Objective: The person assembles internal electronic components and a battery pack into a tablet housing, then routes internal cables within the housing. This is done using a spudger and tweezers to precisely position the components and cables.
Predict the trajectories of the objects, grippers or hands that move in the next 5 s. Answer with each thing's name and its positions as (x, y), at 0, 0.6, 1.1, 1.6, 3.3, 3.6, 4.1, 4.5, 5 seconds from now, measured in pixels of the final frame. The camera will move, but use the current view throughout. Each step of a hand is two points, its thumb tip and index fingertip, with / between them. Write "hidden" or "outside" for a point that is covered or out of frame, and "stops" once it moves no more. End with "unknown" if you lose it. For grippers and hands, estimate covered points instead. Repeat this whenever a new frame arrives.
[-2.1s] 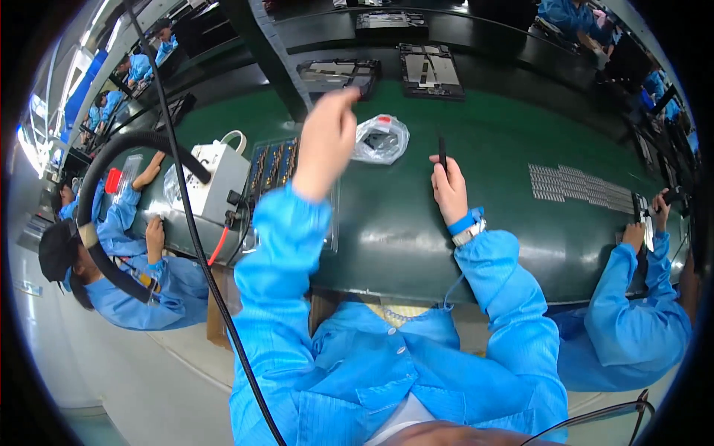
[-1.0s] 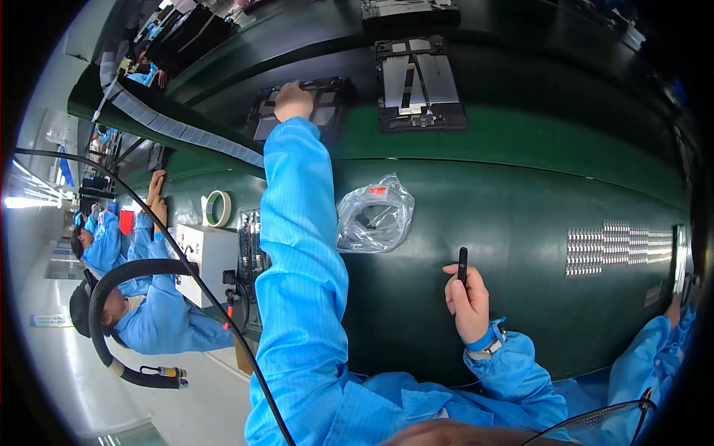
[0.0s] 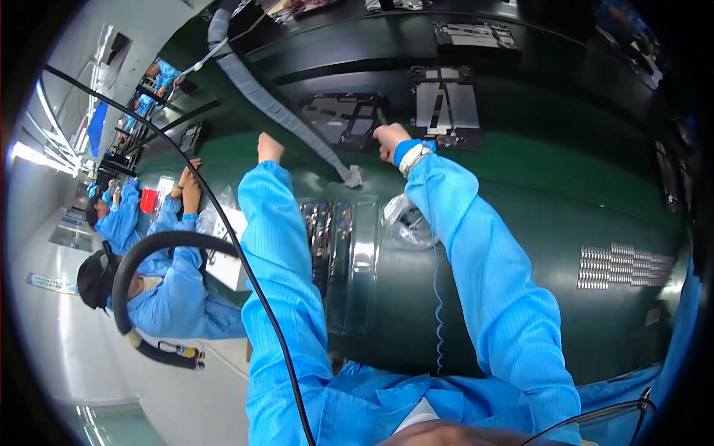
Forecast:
black tweezers: (382, 118) hidden hidden (537, 323) hidden hidden (516, 345) (473, 284) (524, 316)
open tablet housing with battery: (340, 119) (387, 90) (496, 234) (465, 315) (524, 391) (493, 387) (460, 354) (449, 318) (454, 321)
left hand: (288, 130)/(284, 128) (286, 129)/(293, 127) (430, 290)/(438, 276) (425, 362)/(441, 354) (499, 394)/(520, 394) (481, 404)/(505, 417) (486, 385)/(492, 362) (452, 343)/(461, 331) (394, 350)/(380, 325)
right hand: (384, 131)/(384, 135) (408, 92)/(416, 102) (557, 261)/(552, 255) (517, 336)/(517, 318) (569, 258)/(576, 212) (586, 202)/(585, 165) (545, 276)/(538, 241) (488, 289)/(475, 268) (516, 322)/(520, 299)

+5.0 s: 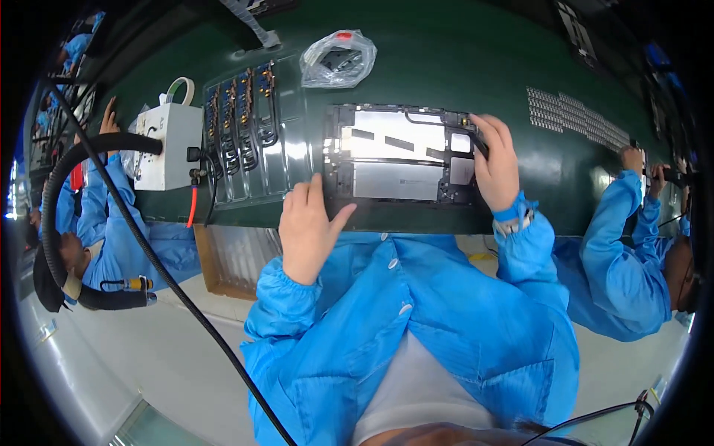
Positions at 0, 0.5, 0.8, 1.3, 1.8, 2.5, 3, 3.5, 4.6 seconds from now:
black tweezers: (479, 143) (544, 135) (493, 6) outside outside (445, 92) (409, 103) (399, 112) (404, 111)
open tablet housing with battery: (404, 155) (452, 90) outside outside outside (306, 11) stops
left hand: (346, 206)/(322, 179) (380, 158)/(356, 118) (417, 132)/(418, 101) (414, 133)/(406, 96) (407, 129)/(392, 91) (413, 95)/(422, 81) (396, 92)/(403, 90) (390, 94)/(393, 94) (418, 109)/(427, 109)
right hand: (472, 152)/(469, 124) (524, 131)/(519, 116) (477, 9)/(474, 7) outside outside (444, 100)/(437, 91) (423, 118)/(424, 103) (415, 132)/(414, 117) (430, 127)/(426, 118)

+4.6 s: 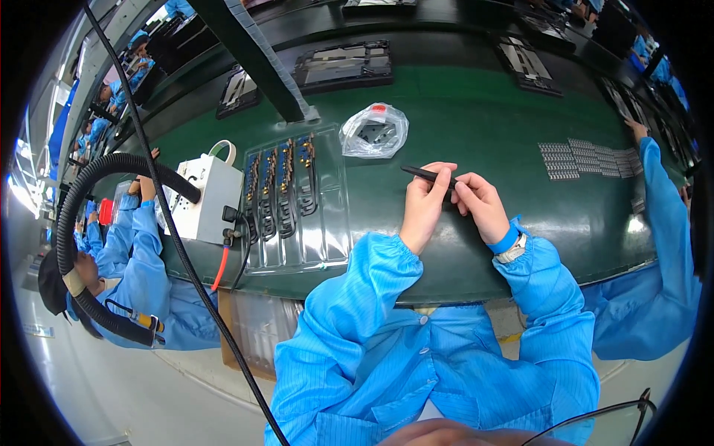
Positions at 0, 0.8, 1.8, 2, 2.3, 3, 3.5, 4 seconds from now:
black tweezers: (432, 176) (436, 178) (436, 175) (436, 178) (436, 182) (442, 189) (476, 153) (420, 121)
left hand: (443, 171)/(451, 172) (445, 170)/(454, 171) (441, 169)/(452, 169) (439, 169)/(450, 172) (440, 169)/(451, 176) (440, 171)/(449, 178) (460, 179)/(435, 143) (421, 175)/(398, 148)
right hand: (457, 188)/(452, 182) (459, 194)/(458, 183) (464, 190)/(464, 175) (461, 193)/(460, 179) (463, 195)/(461, 181) (464, 202)/(464, 188) (472, 166)/(471, 151) (406, 131)/(403, 122)

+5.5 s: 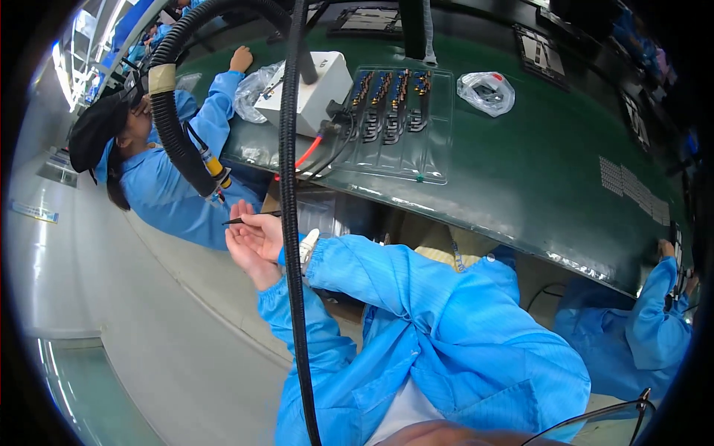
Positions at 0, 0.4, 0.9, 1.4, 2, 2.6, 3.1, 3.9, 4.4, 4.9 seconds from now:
black tweezers: (252, 219) (278, 204) (610, 168) (603, 180) (653, 208) (564, 143) (554, 151) (567, 152) (556, 156) (561, 156)
open tablet housing with battery: (541, 55) (541, 55) (541, 55) (539, 48) (581, 144) (533, 175) (523, 178) (522, 173) (520, 175) (518, 179)
left hand: (226, 230)/(235, 206) (238, 221)/(250, 193) (532, 93)/(541, 107) (526, 53)/(526, 62) (537, 134)/(535, 129) (490, 187)/(470, 140) (520, 162)/(520, 142) (519, 163)/(525, 145) (519, 162)/(525, 143) (519, 162)/(523, 139)
right hand: (243, 214)/(238, 218) (272, 200)/(264, 202) (601, 161)/(597, 153) (600, 177)/(596, 168) (649, 207)/(652, 193) (548, 144)/(544, 138) (542, 154)/(539, 149) (555, 152)/(552, 144) (543, 158)/(542, 149) (546, 157)/(544, 149)

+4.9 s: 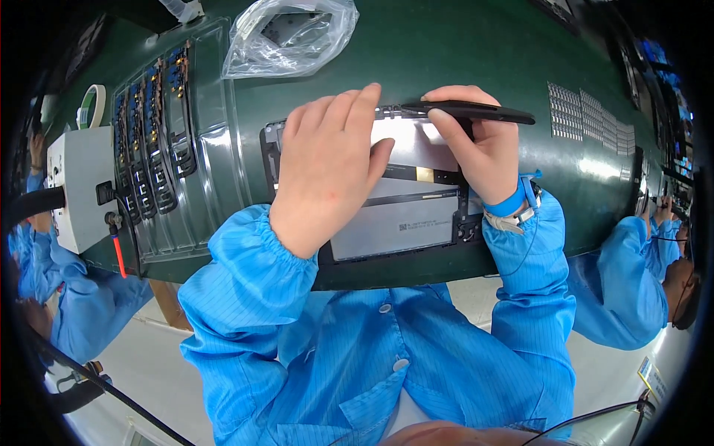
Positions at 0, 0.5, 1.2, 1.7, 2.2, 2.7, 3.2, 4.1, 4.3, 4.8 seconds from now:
black tweezers: (469, 110) (458, 113) (543, 173) (549, 245) (539, 269) (521, 276) (496, 277) (430, 306) (404, 316) (385, 341)
open tablet housing with battery: (377, 184) (376, 183) (390, 177) stops
thin black flex cable: hidden hidden hidden hidden (192, 78) (185, 66) (175, 70) (232, 300) (367, 352) (350, 307)
left hand: (377, 140)/(377, 94) (376, 140)/(372, 91) (316, 278)/(291, 251) (176, 122)/(171, 111) (191, 70)/(182, 73) (175, 73)/(169, 69) (160, 79)/(154, 66) (214, 317)/(199, 325) (355, 366)/(360, 377) (335, 338)/(336, 339)
right hand: (434, 116)/(429, 100) (428, 120)/(425, 101) (529, 177)/(528, 167) (535, 228)/(533, 216) (523, 254)/(519, 244) (505, 260)/(500, 250) (472, 265)/(456, 254) (408, 307)/(378, 296) (349, 336)/(326, 314) (359, 336)/(343, 324)

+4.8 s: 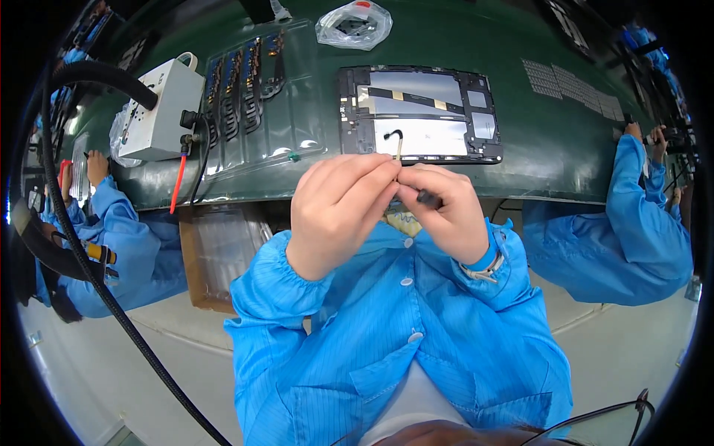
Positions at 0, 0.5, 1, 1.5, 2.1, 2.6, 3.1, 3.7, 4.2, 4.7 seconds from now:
black tweezers: (427, 198) (393, 211) (405, 212) (419, 212) (418, 216) (424, 224) (448, 237) (486, 201) (557, 165) (444, 72)
thin black flex cable: (398, 156) (392, 157) (399, 158) (389, 173) (380, 178) (383, 188) (387, 173) (429, 192) (500, 159) hidden
left hand: (386, 187)/(389, 164) (368, 191)/(376, 167) (381, 188)/(387, 170) (219, 226)/(215, 218) (318, 176)/(309, 151) (348, 175)/(340, 160) (382, 172)/(372, 157) (271, 158)/(269, 152) (282, 173)/(291, 158) (410, 85)/(400, 42)
right hand: (405, 198)/(393, 176) (397, 201)/(386, 178) (404, 203)/(392, 176) (405, 208)/(392, 184) (394, 207)/(383, 193) (394, 213)/(382, 199) (390, 188)/(394, 170) (435, 172)/(437, 162) (519, 130)/(522, 118) (457, 73)/(447, 58)

